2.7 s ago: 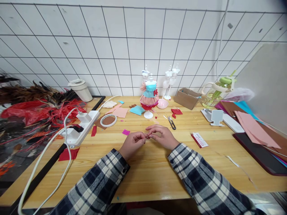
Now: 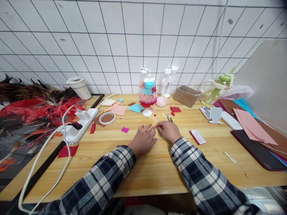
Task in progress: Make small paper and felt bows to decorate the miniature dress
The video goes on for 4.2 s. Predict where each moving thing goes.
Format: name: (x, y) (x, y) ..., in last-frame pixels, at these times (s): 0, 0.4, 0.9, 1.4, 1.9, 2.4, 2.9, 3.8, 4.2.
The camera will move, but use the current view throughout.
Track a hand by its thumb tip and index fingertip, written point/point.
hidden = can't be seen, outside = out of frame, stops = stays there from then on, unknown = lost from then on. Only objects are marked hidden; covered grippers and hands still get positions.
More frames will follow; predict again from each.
long white tape strip: (235, 162) (235, 162) (235, 162) (235, 162) (228, 157) (243, 174) (230, 172) (203, 170) (172, 154)
left hand: (157, 139)/(157, 132) (157, 140)/(155, 134) (155, 140)/(154, 135) (156, 142)/(156, 135) (154, 142)/(155, 137) (154, 142)/(155, 136) (155, 142)/(155, 138) (182, 154)/(177, 151) (179, 158)/(172, 147)
right hand: (158, 128)/(156, 128) (161, 126)/(158, 125) (178, 139)/(174, 135) (241, 167)/(249, 160) (232, 155)/(234, 157) (248, 156)/(248, 157) (206, 133)/(204, 125) (199, 154)/(199, 146) (180, 152)/(177, 149)

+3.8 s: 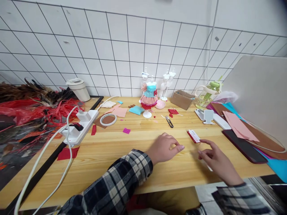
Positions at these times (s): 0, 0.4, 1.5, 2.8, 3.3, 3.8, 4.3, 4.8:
red and white card badge: (194, 136) (194, 136) (191, 139) hidden hidden hidden (204, 136) (204, 136)
long white tape strip: (204, 160) (177, 149) (184, 148) (187, 138) (181, 139) (177, 133) (181, 131) (185, 132)
left hand: (183, 150)/(178, 149) (180, 155)/(173, 145) (175, 149)/(174, 150) (157, 143)/(157, 145) (157, 143)/(157, 144) (153, 136)/(154, 133) (144, 130)/(146, 125) (148, 132)/(148, 133)
right hand: (197, 151)/(197, 144) (180, 150)/(177, 147) (194, 152)/(185, 141) (191, 133)/(190, 131) (188, 134)/(196, 118) (194, 129)/(194, 121) (149, 133)/(146, 128) (155, 128)/(155, 130)

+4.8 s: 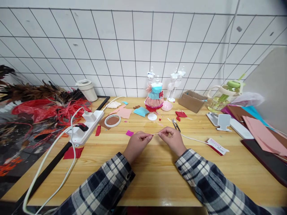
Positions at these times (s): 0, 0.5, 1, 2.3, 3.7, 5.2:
left hand: (152, 136)/(152, 137) (154, 140)/(157, 141) (150, 138)/(152, 139) (150, 140)/(152, 141) (153, 140)/(154, 139) (156, 145)/(154, 147)
right hand: (159, 133)/(159, 135) (156, 136)/(155, 138) (153, 139)/(150, 139) (154, 138)/(153, 138) (154, 138)/(153, 138) (156, 143)/(153, 139)

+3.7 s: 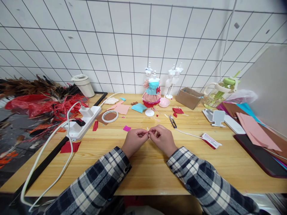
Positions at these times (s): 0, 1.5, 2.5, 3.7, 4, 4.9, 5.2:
left hand: (149, 134)/(150, 134) (151, 139)/(150, 141) (151, 136)/(150, 129) (154, 143)/(151, 140) (158, 146)/(156, 141) (158, 147)/(156, 142) (156, 145)/(156, 138)
right hand: (151, 133)/(149, 133) (152, 137)/(149, 134) (153, 132)/(152, 133) (159, 131)/(158, 131) (160, 131)/(159, 132) (165, 130)/(164, 131) (175, 126)/(173, 125)

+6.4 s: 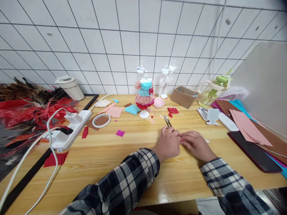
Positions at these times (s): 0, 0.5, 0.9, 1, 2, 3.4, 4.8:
long white tape strip: (181, 139) (183, 141) (183, 143) (184, 143) hidden (141, 130) (144, 128)
left hand: (180, 143)/(180, 144) (182, 143)/(184, 145) (184, 142)/(184, 145) (186, 143)/(185, 147) (156, 160)/(153, 160) (138, 138)/(139, 127) (141, 144)/(145, 127)
right hand: (181, 142)/(180, 142) (184, 142)/(181, 143) (182, 141)/(182, 143) (187, 138)/(186, 140) (208, 132)/(206, 131) (149, 131)/(148, 132) (147, 131)/(145, 129)

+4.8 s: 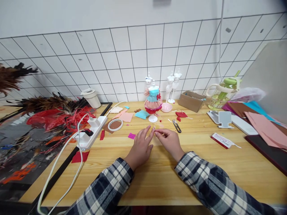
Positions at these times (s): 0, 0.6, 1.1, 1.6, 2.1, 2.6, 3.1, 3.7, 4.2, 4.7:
long white tape strip: (154, 129) (155, 129) (156, 131) (154, 130) (162, 127) (177, 120) (188, 114) hidden hidden hidden
left hand: (151, 145)/(154, 129) (149, 144)/(157, 132) (156, 147)/(157, 132) (143, 134)/(146, 125) (133, 130)/(133, 126) (141, 133)/(139, 128) stops
right hand: (157, 132)/(155, 131) (157, 133)/(156, 134) (157, 132)/(156, 134) (158, 133)/(158, 135) (170, 128)/(169, 129) (197, 118)/(195, 118) (191, 118)/(192, 121) unknown

